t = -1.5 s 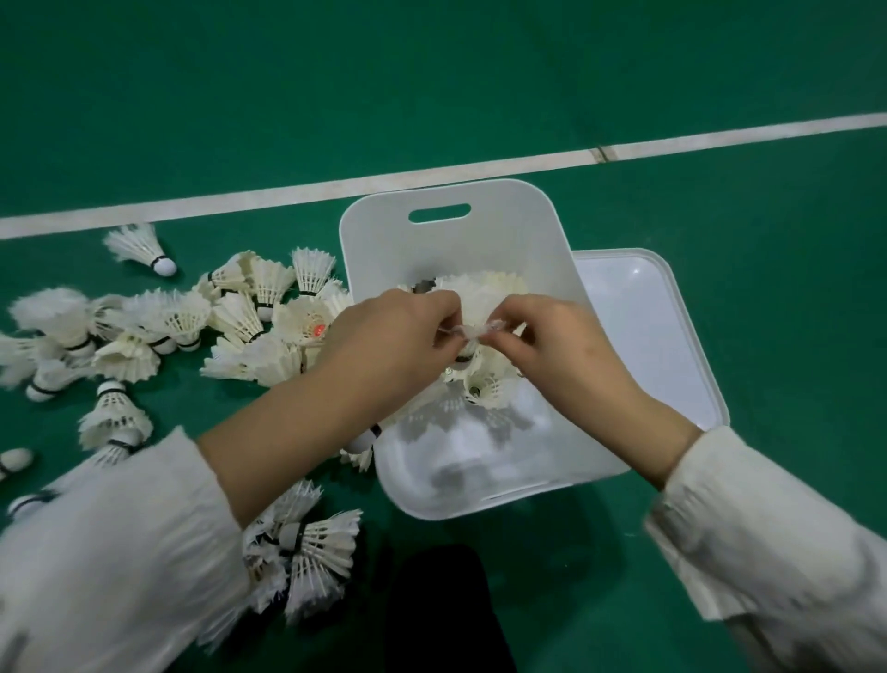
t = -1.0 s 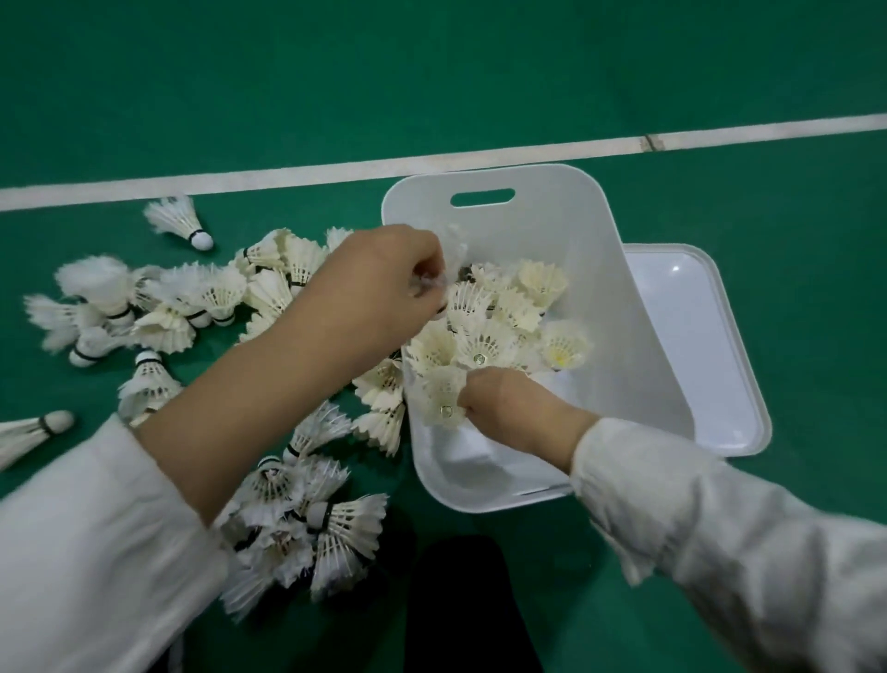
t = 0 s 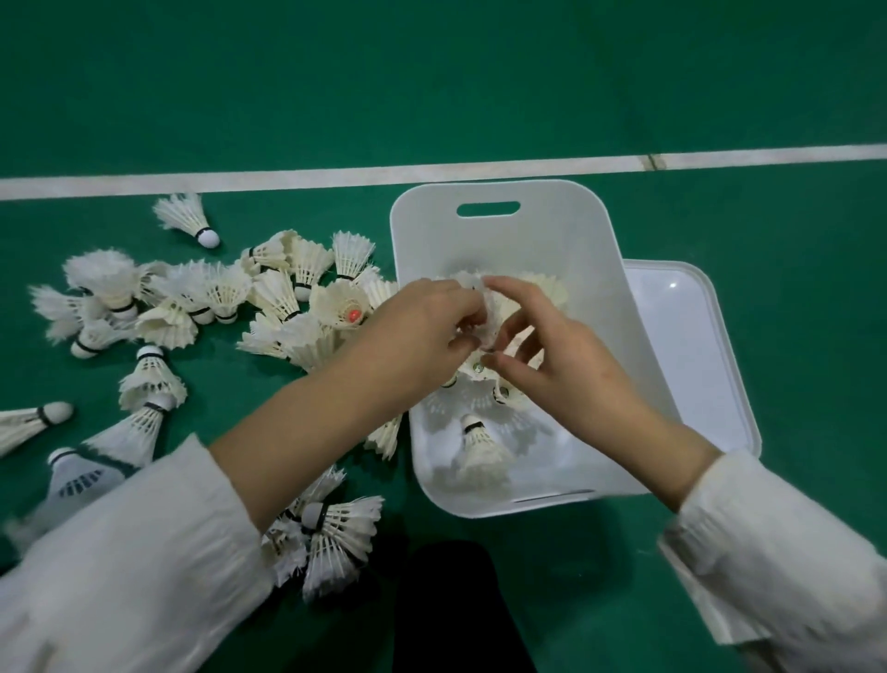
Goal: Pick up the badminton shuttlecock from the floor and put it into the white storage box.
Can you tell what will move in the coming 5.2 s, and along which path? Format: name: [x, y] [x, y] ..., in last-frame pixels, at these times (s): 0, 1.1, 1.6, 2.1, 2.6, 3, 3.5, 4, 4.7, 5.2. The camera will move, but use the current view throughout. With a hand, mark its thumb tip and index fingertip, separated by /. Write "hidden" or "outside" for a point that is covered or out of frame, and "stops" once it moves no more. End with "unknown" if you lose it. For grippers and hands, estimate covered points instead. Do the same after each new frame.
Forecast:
white feather shuttlecock: [475, 308] [441, 406] stops
shuttlecock with orange center: [132, 433] [132, 433] [132, 433] [138, 418] [137, 446] [232, 409] [196, 370] [414, 240] [487, 398] [500, 420]
white feather shuttlecock: [308, 341] [308, 341] [308, 341] [230, 367] [231, 310] [232, 313] [232, 287] [537, 278] [555, 406] [562, 424]
cream feather shuttlecock: [263, 337] [263, 337] [263, 337] [263, 337] [263, 337] [222, 361] [190, 291] [442, 132] [498, 312] [504, 324]
left hand: [478, 325]/[482, 318] [240, 342]/[247, 346] [104, 389]/[111, 388] [101, 415]/[109, 414] [124, 409]/[119, 420] [210, 397]/[217, 374] [174, 339]/[184, 337] [410, 161]/[370, 202] [489, 364]/[478, 368] [505, 385]/[498, 386]
right hand: [482, 355]/[480, 279] [402, 343]/[400, 333] [286, 353]/[284, 342] [196, 393]/[205, 355] [201, 323]/[224, 316] [210, 326]/[229, 318] [208, 289]/[246, 302] [553, 295]/[558, 307] [582, 407]/[569, 402] [531, 381]/[507, 333]

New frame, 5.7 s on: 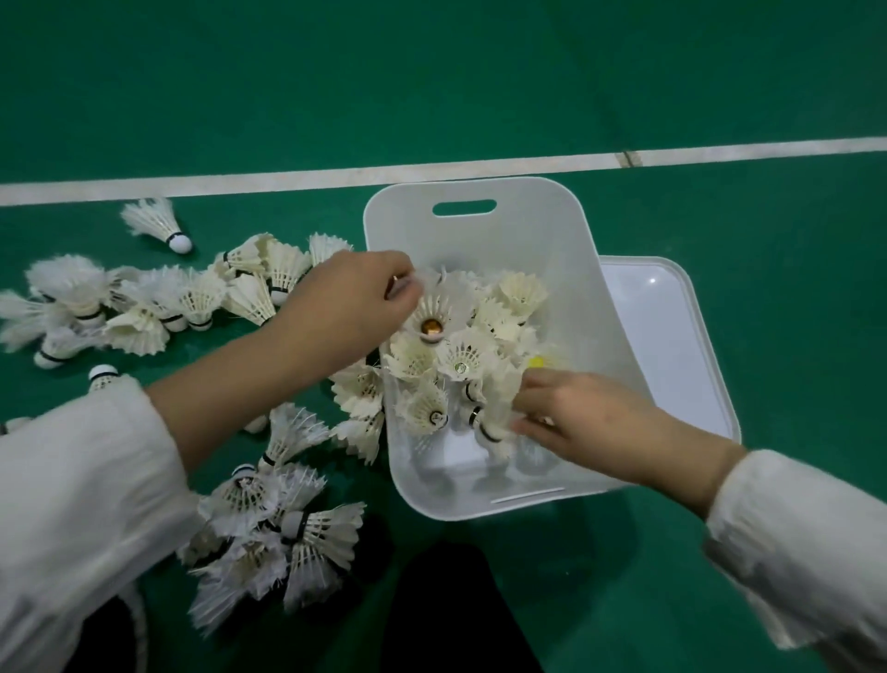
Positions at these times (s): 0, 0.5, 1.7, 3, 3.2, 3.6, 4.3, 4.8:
shuttlecock with orange center: [437, 312] [448, 339] [437, 462] hidden hidden hidden [427, 458] [427, 458]
cream feather shuttlecock: [499, 400] [463, 413] hidden hidden hidden hidden hidden hidden
shuttlecock with purple center: [104, 379] [104, 379] [104, 379] [96, 396] [112, 368] [125, 360] [275, 244] [450, 364]
cream feather shuttlecock: [220, 391] [220, 391] [220, 391] [195, 360] [195, 361] [219, 346] [505, 310] [474, 455]
cream feather shuttlecock: [136, 330] [136, 330] [136, 330] [136, 330] [136, 324] [165, 323] [402, 216] [494, 320]
left hand: [421, 275]/[405, 305] [427, 300]/[411, 323] [265, 378]/[259, 386] [91, 383]/[90, 383] [110, 343]/[102, 362] [108, 335]/[113, 342] [340, 168]/[325, 218] [473, 310]/[449, 337]
right hand: [506, 413]/[516, 417] [462, 442]/[458, 430] [442, 433]/[460, 435] [178, 373]/[187, 376] [179, 370]/[185, 371] [197, 353]/[206, 357] [512, 324]/[507, 323] [496, 475]/[515, 501]

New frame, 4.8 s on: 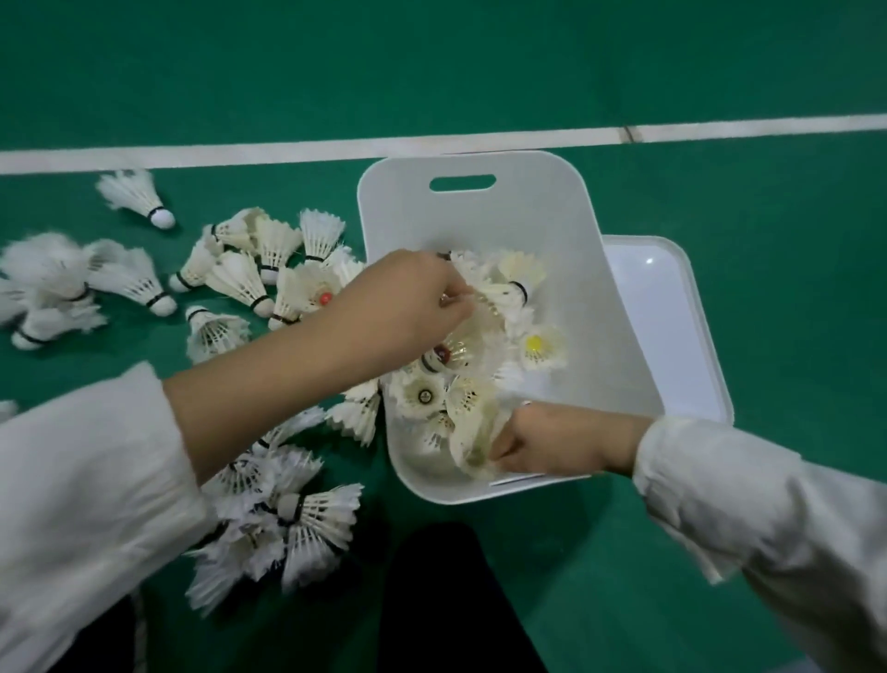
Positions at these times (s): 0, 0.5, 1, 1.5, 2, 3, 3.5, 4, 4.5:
shuttlecock with purple center: [455, 347] [477, 363] [464, 336] [471, 364] [538, 381] [506, 399] stops
cream feather shuttlecock: [496, 301] [502, 308] [559, 364] [539, 390] hidden hidden hidden hidden hidden
white feather shuttlecock: [215, 333] [215, 333] [215, 333] [215, 333] [215, 333] [215, 333] [215, 333] [158, 353] [139, 377]
left hand: [477, 291]/[451, 319] [485, 316]/[471, 337] [474, 284]/[468, 295] [469, 323]/[465, 334] [501, 326]/[494, 332] [250, 248]/[246, 261] outside/[10, 371] outside outside
right hand: [496, 458]/[517, 483] [528, 315]/[524, 299] [591, 337]/[597, 355] [560, 364]/[558, 362] [536, 353]/[546, 367] [313, 243]/[320, 250] [214, 319]/[194, 292] [152, 342]/[157, 321] [129, 367]/[142, 371]

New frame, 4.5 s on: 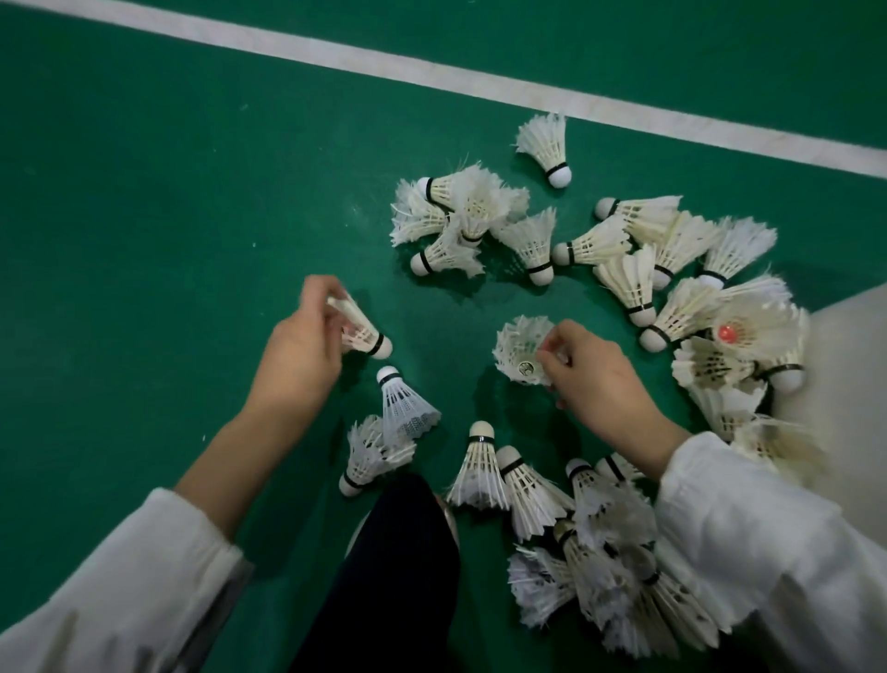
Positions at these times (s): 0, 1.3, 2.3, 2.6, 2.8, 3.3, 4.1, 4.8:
long cream feather shuttlecock: [358, 327] hidden outside outside outside outside outside hidden
white plastic shuttlecock: [403, 405] outside outside outside outside outside hidden hidden
white feather shuttlecock: [525, 350] outside outside outside outside stops
left hand: [339, 319]/[343, 303] outside outside outside outside outside outside [529, 334]/[526, 334]
right hand: [539, 344]/[542, 350] outside outside outside outside outside outside [668, 360]/[649, 357]

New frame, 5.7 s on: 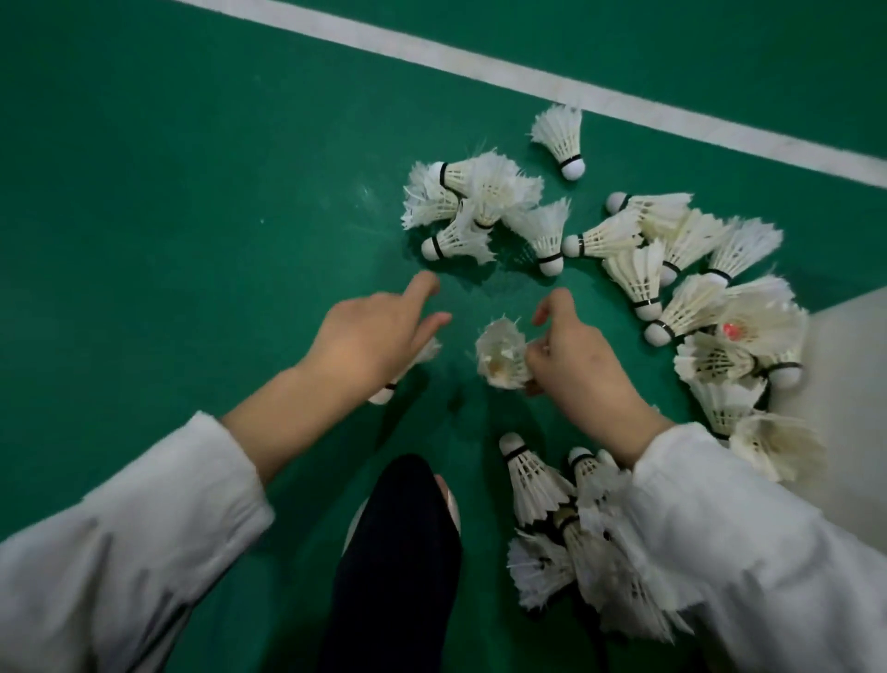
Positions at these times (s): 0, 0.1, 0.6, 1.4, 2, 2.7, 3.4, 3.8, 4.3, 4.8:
frayed white shuttlecock: [406, 368] [412, 346] [458, 306] hidden hidden outside outside outside hidden hidden
white feather shuttlecock: [503, 354] [524, 327] [566, 306] outside outside hidden hidden hidden hidden hidden
frayed white shuttlecock: [459, 241] [459, 241] [489, 245] outside outside outside hidden hidden hidden hidden
left hand: [447, 309]/[431, 277] [459, 266]/[479, 224] [494, 245]/[476, 248] outside outside outside outside outside outside/[839, 299] [558, 252]/[540, 255]
right hand: [540, 343]/[535, 320] [557, 322]/[558, 302] [613, 298]/[590, 303] outside outside outside outside outside outside [710, 274]/[699, 258]

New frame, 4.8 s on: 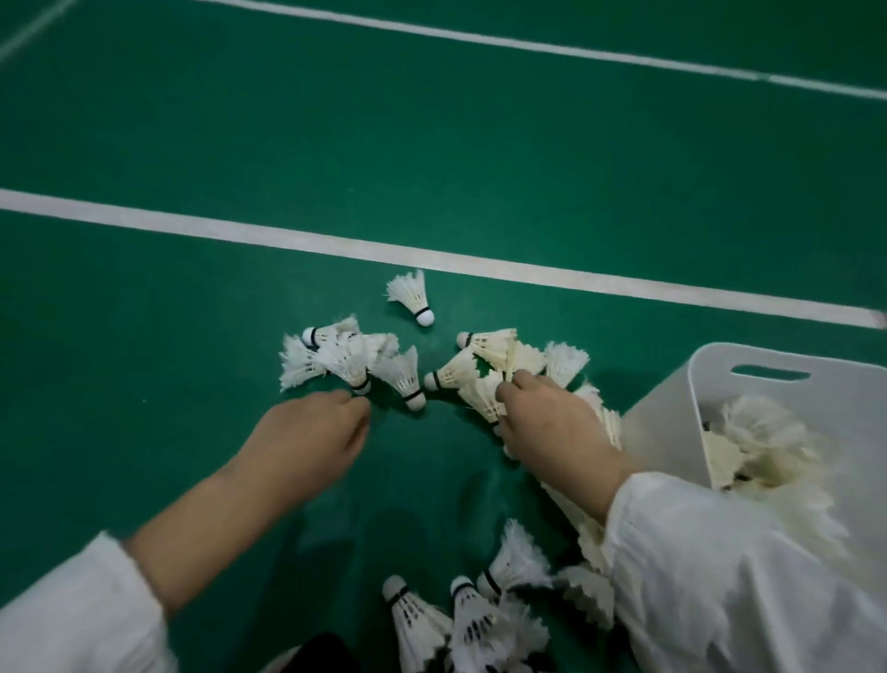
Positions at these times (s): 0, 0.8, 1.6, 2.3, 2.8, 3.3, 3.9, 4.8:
white feather shuttlecock: [402, 376] [396, 373] [420, 328] outside [774, 536] [818, 563] hidden hidden
white feather shuttlecock: [346, 362] [342, 411] [295, 443] [662, 494] [670, 559] [729, 517] [704, 395] [670, 507]
frayed white shuttlecock: [377, 347] [377, 347] [330, 339] [823, 408] [782, 448] [799, 395] [677, 423] [774, 450]
left hand: [375, 412]/[369, 412] [333, 394]/[326, 387] [312, 355]/[314, 350] outside/[860, 419] [829, 470]/[799, 461] outside/[837, 403] [748, 429]/[736, 424] [674, 475]/[645, 474]
right hand: [505, 407]/[501, 392] [401, 374]/[404, 377] [416, 339]/[414, 335] outside [766, 555]/[751, 544] [856, 428]/[829, 420] [682, 441]/[676, 432] [704, 535]/[694, 526]

